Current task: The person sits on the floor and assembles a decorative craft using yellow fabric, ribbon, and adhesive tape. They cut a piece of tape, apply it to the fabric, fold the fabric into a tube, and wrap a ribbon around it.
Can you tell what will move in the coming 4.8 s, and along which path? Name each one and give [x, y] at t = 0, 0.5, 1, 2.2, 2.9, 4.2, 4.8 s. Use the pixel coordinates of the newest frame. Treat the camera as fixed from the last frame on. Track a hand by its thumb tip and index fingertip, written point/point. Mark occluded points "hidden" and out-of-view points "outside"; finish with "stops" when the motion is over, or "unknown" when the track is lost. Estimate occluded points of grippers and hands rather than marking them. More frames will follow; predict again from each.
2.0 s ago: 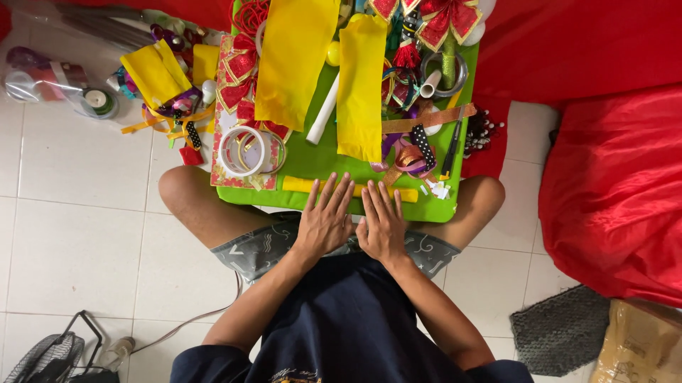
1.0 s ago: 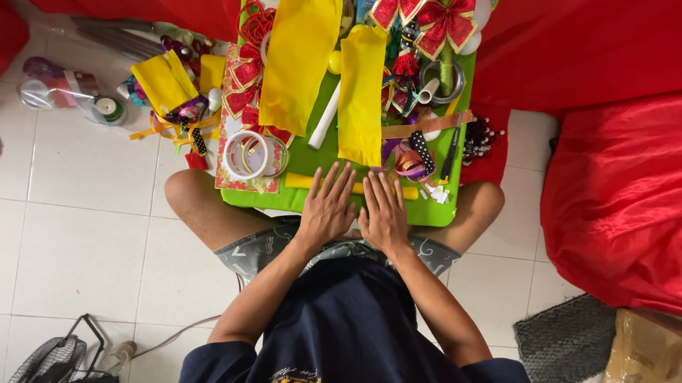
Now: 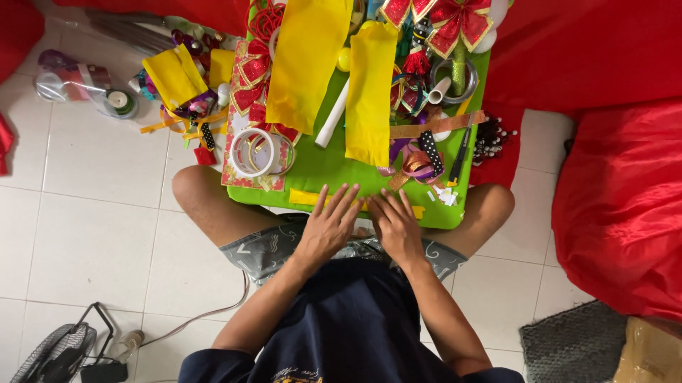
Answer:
rolled yellow fabric tube: [357, 204] [357, 203] [362, 202] [359, 202] [348, 187] [336, 169] [336, 174]
left hand: [355, 216]/[366, 199] [331, 204]/[332, 182] [320, 196]/[318, 177] [334, 170]/[351, 157] [352, 186]/[354, 171] [337, 171]/[336, 146] [341, 176]/[335, 160]
right hand: [370, 213]/[368, 200] [373, 210]/[368, 198] [378, 214]/[378, 203] [370, 211]/[347, 216] [354, 183]/[344, 202] [353, 204]/[340, 184] [350, 215]/[343, 197]

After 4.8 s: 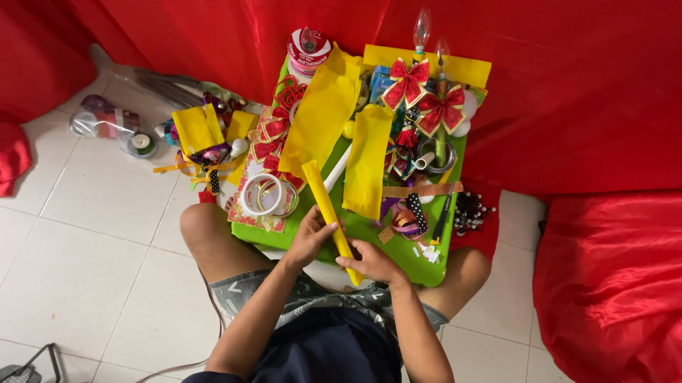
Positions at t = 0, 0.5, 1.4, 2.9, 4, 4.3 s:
rolled yellow fabric tube: [332, 223] [354, 234] stops
narrow yellow fabric strip: [368, 162] [368, 162] [369, 162] [334, 98] [322, 116] [325, 115]
wide yellow fabric sheet: [319, 119] [319, 119] [319, 119] [319, 119] [321, 137] [325, 136]
left hand: [337, 224]/[334, 210] [340, 284]/[350, 268] [368, 206]/[353, 191] [304, 123]/[313, 115] [316, 115]/[300, 94] [313, 110]/[305, 89]
right hand: [341, 261]/[336, 245] [381, 253]/[375, 237] [385, 259]/[387, 247] [387, 264]/[385, 257] stops

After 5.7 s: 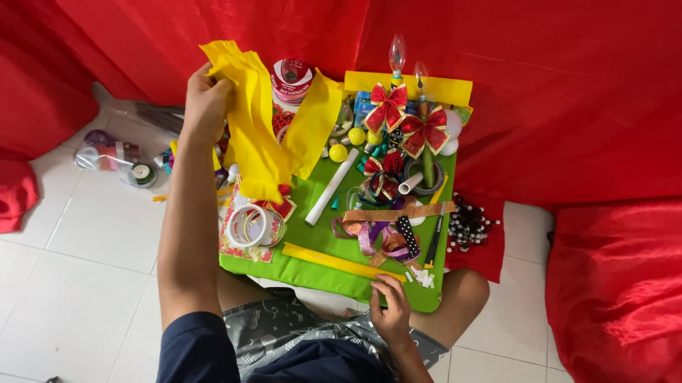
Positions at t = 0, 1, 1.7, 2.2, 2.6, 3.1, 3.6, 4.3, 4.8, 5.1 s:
narrow yellow fabric strip: [252, 119] [313, 130] [316, 135] [315, 136] [310, 128] [235, 107] [286, 112] [287, 118] stops
wide yellow fabric sheet: [254, 128] [311, 137] [313, 141] [312, 141] [305, 139] [236, 112] [286, 118] hidden hidden hidden
yellow fabric piece: [313, 122] [313, 122] [313, 122] [313, 122] [313, 116] [223, 103] [283, 98] hidden hidden hidden
left hand: [231, 83]/[240, 65] [310, 120]/[293, 105] [308, 118]/[308, 111] [310, 119]/[302, 106] [306, 118]/[307, 108] [216, 90]/[216, 76] [274, 98]/[272, 94] [313, 134]/[324, 124] [321, 138]/[327, 136] [318, 138]/[338, 133]
right hand: [374, 290]/[372, 283] [374, 293]/[372, 287] [432, 299]/[435, 290] [431, 297]/[431, 289] [431, 295]/[430, 288] [421, 290]/[418, 284] [423, 293]/[421, 286] [408, 282]/[405, 275] [412, 286]/[411, 279] [412, 286]/[410, 279]

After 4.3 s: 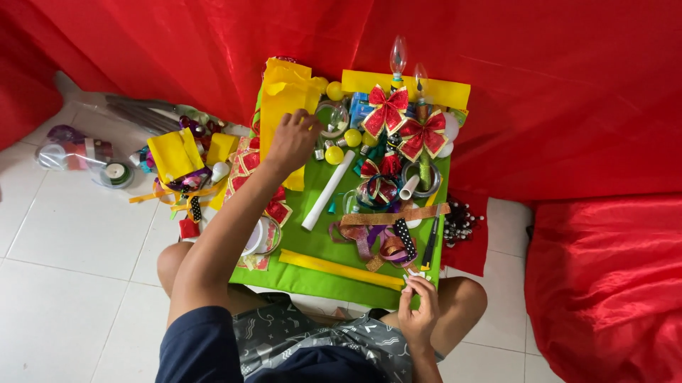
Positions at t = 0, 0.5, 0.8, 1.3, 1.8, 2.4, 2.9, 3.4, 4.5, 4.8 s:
yellow light bulb: [334, 155] [334, 155] [334, 155] [334, 155] [334, 155] [338, 152] [358, 144] [349, 170] [357, 145] [357, 149]
left hand: [311, 136]/[322, 126] [317, 139]/[323, 138] [315, 140]/[336, 134] [327, 121]/[335, 113] [322, 133]/[337, 133] [338, 159]/[345, 143] [365, 147]/[356, 138] [346, 155]/[347, 142] [366, 147]/[343, 132] [346, 150]/[338, 140]

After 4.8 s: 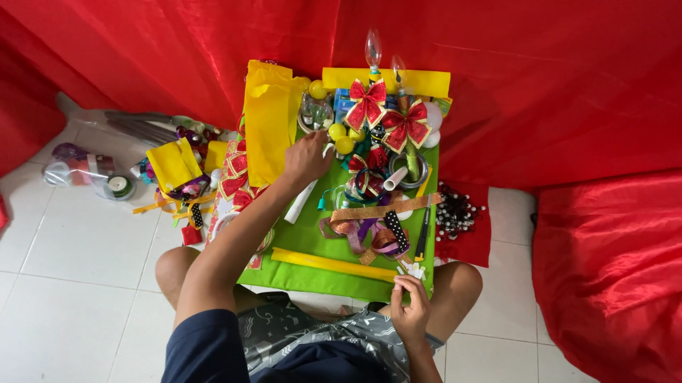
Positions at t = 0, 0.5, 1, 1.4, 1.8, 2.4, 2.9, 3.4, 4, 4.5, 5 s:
rolled yellow fabric tube: [334, 265] [334, 265] [334, 265] [334, 265] [333, 265] [337, 259] [314, 260] [317, 258] [326, 258] [347, 260] [346, 267]
left hand: [333, 147]/[325, 138] [311, 173]/[314, 153] [324, 186]/[314, 175] [257, 259]/[256, 249] [287, 279]/[288, 271] [307, 270]/[304, 257] [307, 250]/[310, 242] [306, 246]/[310, 239] [322, 259]/[325, 244] [332, 300]/[337, 298] [316, 267]/[317, 264]
right hand: [398, 286]/[396, 280] [393, 286]/[391, 280] [387, 292]/[384, 286] [356, 288]/[353, 282] [345, 276]/[342, 265] [349, 277]/[347, 262] [333, 272]/[335, 259] [387, 248]/[394, 235] [332, 286]/[337, 263] [361, 273]/[355, 259] [354, 266]/[356, 257]

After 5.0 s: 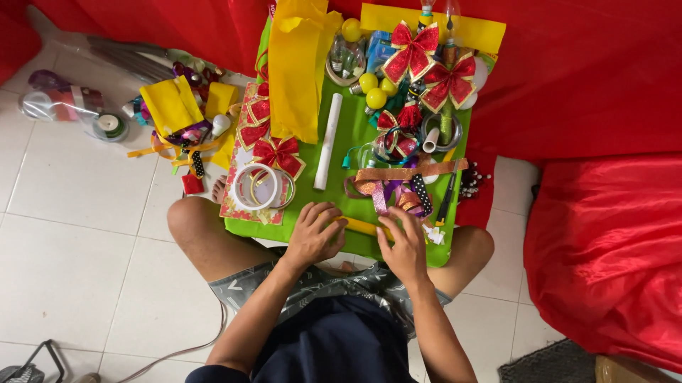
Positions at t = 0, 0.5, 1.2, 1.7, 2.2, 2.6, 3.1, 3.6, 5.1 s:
pink glitter ribbon: [378, 197] [398, 194] [404, 235] [443, 263] [458, 281] [471, 277] [445, 216] [403, 181] [394, 204]
copper glitter ribbon: [412, 171] [412, 171] [419, 174] [421, 172] [421, 172] [411, 174] [396, 178] [392, 176] outside
purple satin ribbon: [396, 191] [400, 199] [406, 211] [437, 229] [438, 233] [435, 237] [416, 219] [429, 213] [429, 213]
thin red ribbon: hidden hidden hidden hidden [484, 267] hidden hidden hidden [535, 367]
left hand: [343, 227]/[345, 225] [336, 224]/[338, 219] [354, 212]/[373, 199] [364, 216]/[373, 215] [369, 208]/[370, 211] [348, 187]/[362, 182] [308, 196]/[326, 189] [290, 239]/[301, 236] [380, 238]/[405, 233]
right hand: [378, 228]/[381, 219] [411, 221]/[411, 206] [431, 274]/[436, 251] [491, 304]/[503, 288] [510, 321]/[525, 305] [511, 310]/[522, 297] [463, 242]/[469, 223] [375, 205]/[374, 192] outside

